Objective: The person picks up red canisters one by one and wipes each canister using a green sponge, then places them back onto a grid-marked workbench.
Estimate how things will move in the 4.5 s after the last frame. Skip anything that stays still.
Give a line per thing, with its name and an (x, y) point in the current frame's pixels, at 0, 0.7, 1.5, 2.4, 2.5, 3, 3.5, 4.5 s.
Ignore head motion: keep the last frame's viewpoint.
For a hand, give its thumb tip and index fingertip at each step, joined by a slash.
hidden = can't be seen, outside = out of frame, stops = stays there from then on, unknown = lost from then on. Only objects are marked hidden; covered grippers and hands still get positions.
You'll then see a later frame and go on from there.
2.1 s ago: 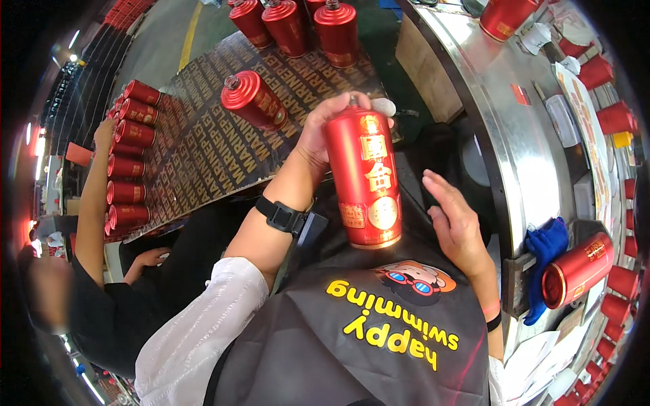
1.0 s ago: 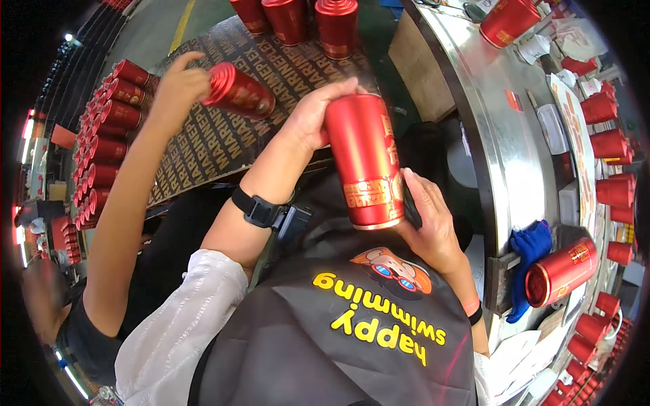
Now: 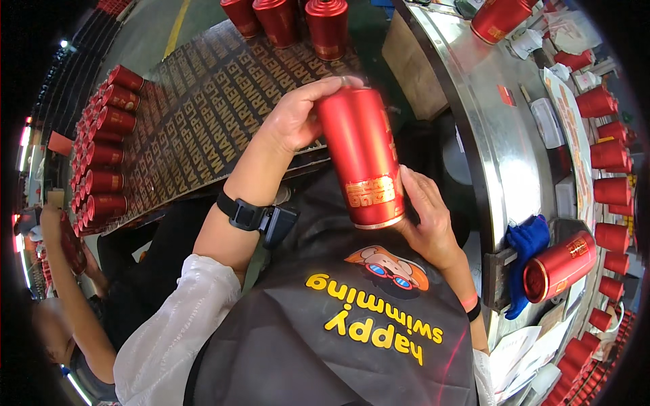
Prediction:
left hand: (335, 75)/(358, 83) (345, 75)/(356, 86) (347, 73)/(363, 81) (351, 71)/(356, 82) (351, 69)/(359, 81) (351, 70)/(364, 78) (355, 71)/(362, 82) (352, 76)/(365, 83)

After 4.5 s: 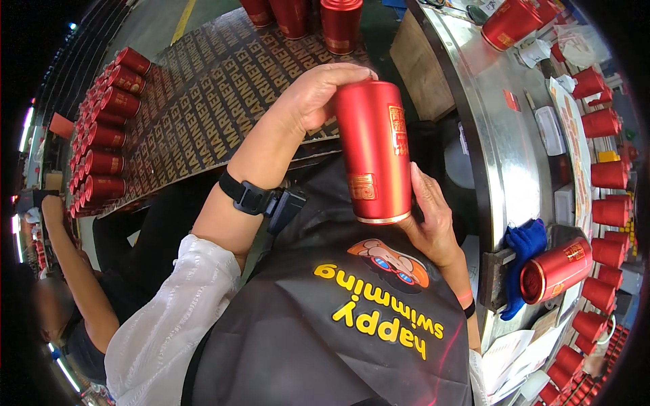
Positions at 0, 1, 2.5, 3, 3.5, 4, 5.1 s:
red canister with gold lettering: (374, 150) (371, 151) (374, 149) (342, 105) (292, 64) (320, 63) (320, 63)
flat dark green sponge: hidden hidden hidden hidden hidden (511, 298) (522, 313)
left hand: (364, 69)/(376, 77) (374, 71)/(370, 82) (375, 68)/(374, 81) (332, 41)/(331, 41) (281, 33)/(274, 29) (318, 25)/(311, 0) (508, 282)/(561, 250)
right hand: (391, 214)/(409, 163) (389, 214)/(407, 165) (387, 209)/(400, 163) (394, 210)/(415, 162) (418, 202)/(446, 168) (505, 303)/(518, 291) (512, 320)/(532, 320)

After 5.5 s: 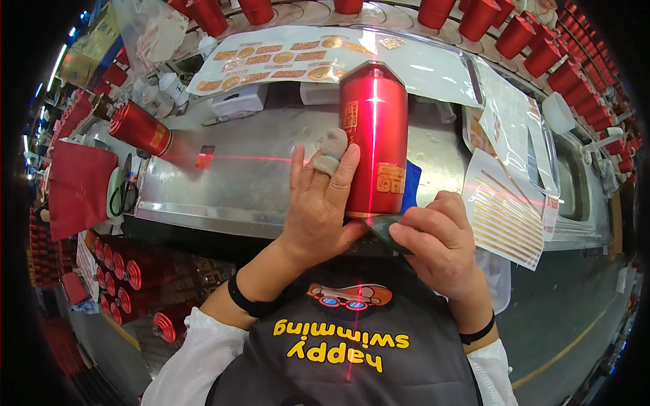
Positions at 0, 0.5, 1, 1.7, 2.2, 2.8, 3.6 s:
flat dark green sponge: (390, 231) (389, 234) hidden hidden (396, 234) (406, 232) (394, 232)
left hand: (367, 218)/(353, 146) (368, 217)/(361, 157) (358, 223)/(340, 159) (364, 223)/(342, 157) (374, 217)/(357, 151) (364, 220)/(331, 154) (358, 216)/(330, 154)

